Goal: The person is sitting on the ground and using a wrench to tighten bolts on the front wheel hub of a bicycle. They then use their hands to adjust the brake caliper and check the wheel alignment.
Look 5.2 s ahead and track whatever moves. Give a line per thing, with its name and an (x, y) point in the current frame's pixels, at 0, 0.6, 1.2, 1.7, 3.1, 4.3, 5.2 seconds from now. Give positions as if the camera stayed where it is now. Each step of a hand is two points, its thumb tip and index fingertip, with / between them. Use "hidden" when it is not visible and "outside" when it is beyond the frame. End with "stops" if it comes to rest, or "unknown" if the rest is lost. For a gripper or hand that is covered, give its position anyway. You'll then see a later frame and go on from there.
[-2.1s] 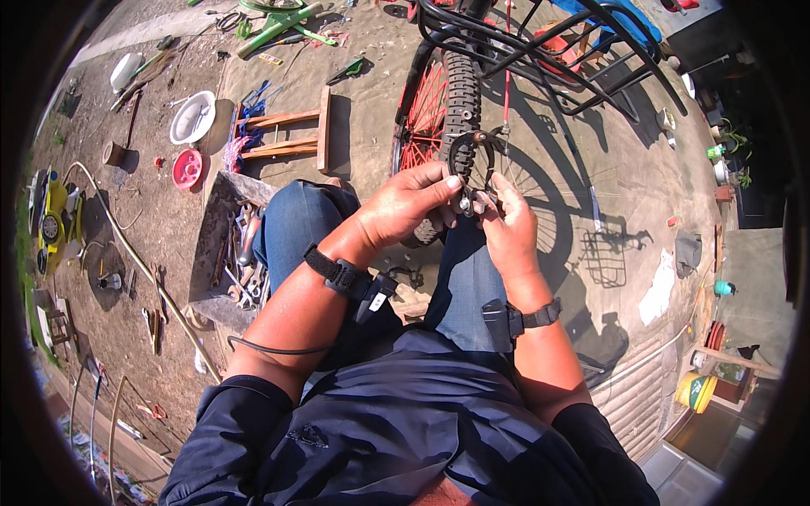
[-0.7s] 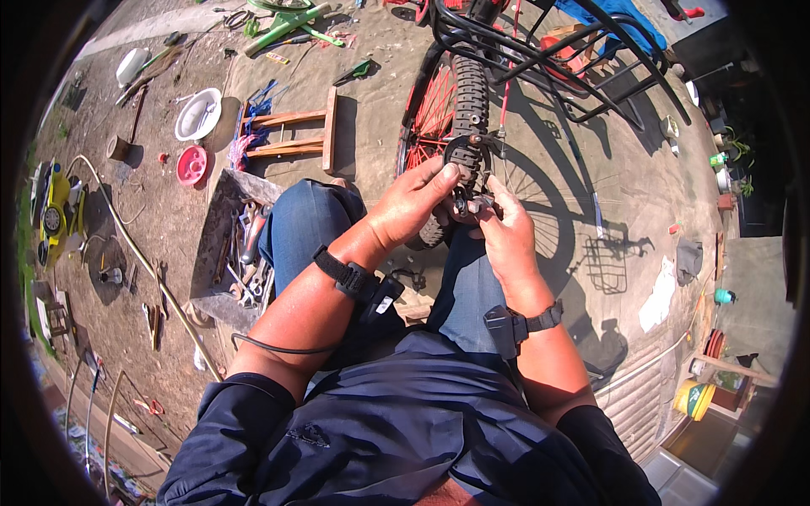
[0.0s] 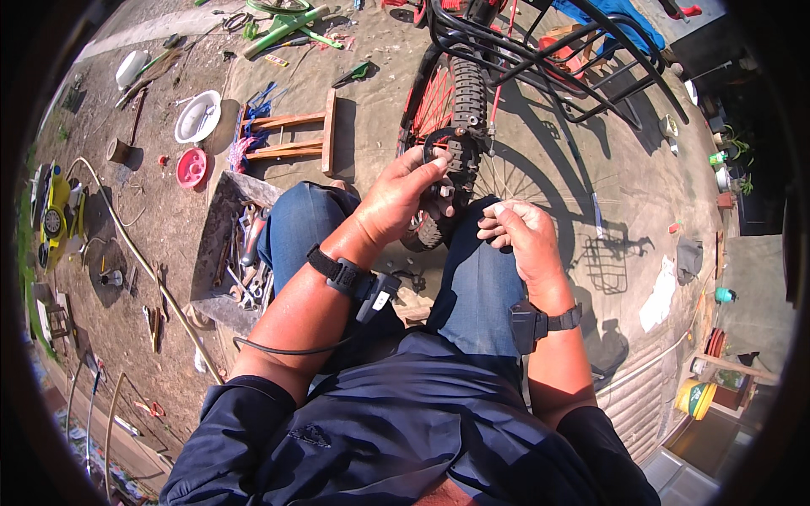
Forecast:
black and silver brake caliper: (443, 158) (443, 154) (442, 155) (442, 153) (431, 144) (462, 156) (485, 157)
left hand: (440, 160)/(452, 159) (435, 158)/(450, 156) (434, 158)/(448, 157) (430, 153)/(443, 153) (420, 138)/(427, 154) (445, 158)/(459, 144) (486, 241)/(500, 200)
right hand: (498, 205)/(486, 210) (511, 159)/(504, 158) (498, 156)/(490, 157) (496, 158)/(491, 158) (481, 169)/(488, 152) (494, 159)/(486, 144) (515, 150)/(468, 146)

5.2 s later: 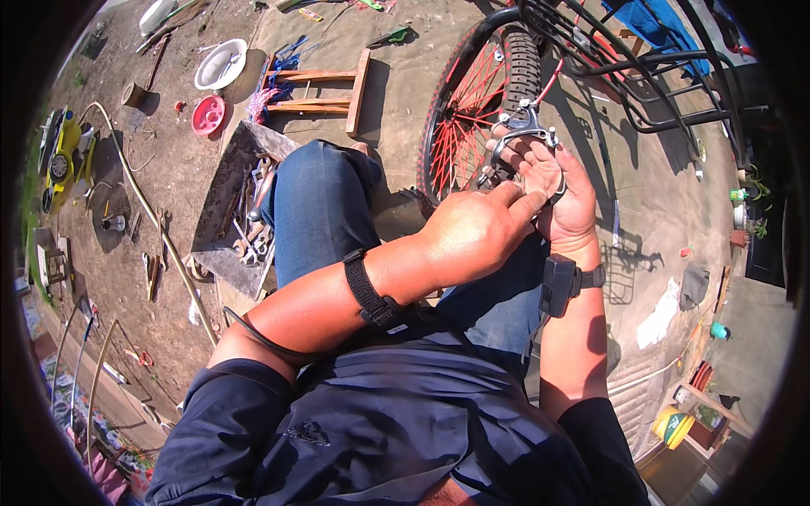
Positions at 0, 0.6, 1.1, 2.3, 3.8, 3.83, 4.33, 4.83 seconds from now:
black and silver brake caliper: (529, 142) (521, 135) (551, 155) (579, 172) (570, 164) (568, 166) (550, 140) (549, 128)
small open-end wrench: hidden hidden hidden hidden (388, 209) (387, 204) (343, 91) (473, 114)
left hand: (517, 230)/(539, 190) (248, 159)/(245, 143) (292, 182)/(295, 183) (395, 218)/(403, 212) (372, 206)/(371, 206) (370, 201)/(370, 201) (341, 79)/(342, 80) (471, 126)/(471, 114)
right hand: (563, 141)/(512, 127) (561, 138)/(511, 122) (593, 152)/(546, 142) (605, 158)/(554, 193) (591, 163)/(555, 157) (594, 160)/(553, 158) (588, 145)/(537, 142) (576, 137)/(534, 132)

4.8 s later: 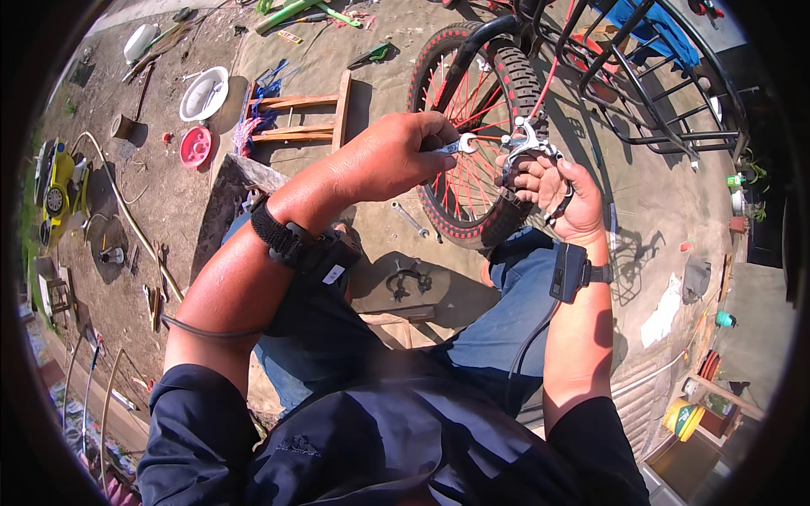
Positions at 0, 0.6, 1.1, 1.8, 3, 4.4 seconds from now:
black and silver brake caliper: (534, 152) (555, 147) stops
small open-end wrench: (453, 147) (475, 143) (501, 132) (509, 131) (508, 138) (519, 123)
left hand: (451, 161)/(450, 146) (475, 152)/(476, 138) (494, 140)/(497, 127) (501, 139)/(503, 125) (512, 144)/(509, 150) (507, 115)/(516, 115)
right hand: (563, 160)/(519, 156) (582, 158)/(534, 144) (582, 157)/(534, 146) (581, 157)/(533, 146) (574, 153)/(531, 145) (573, 156)/(542, 152)

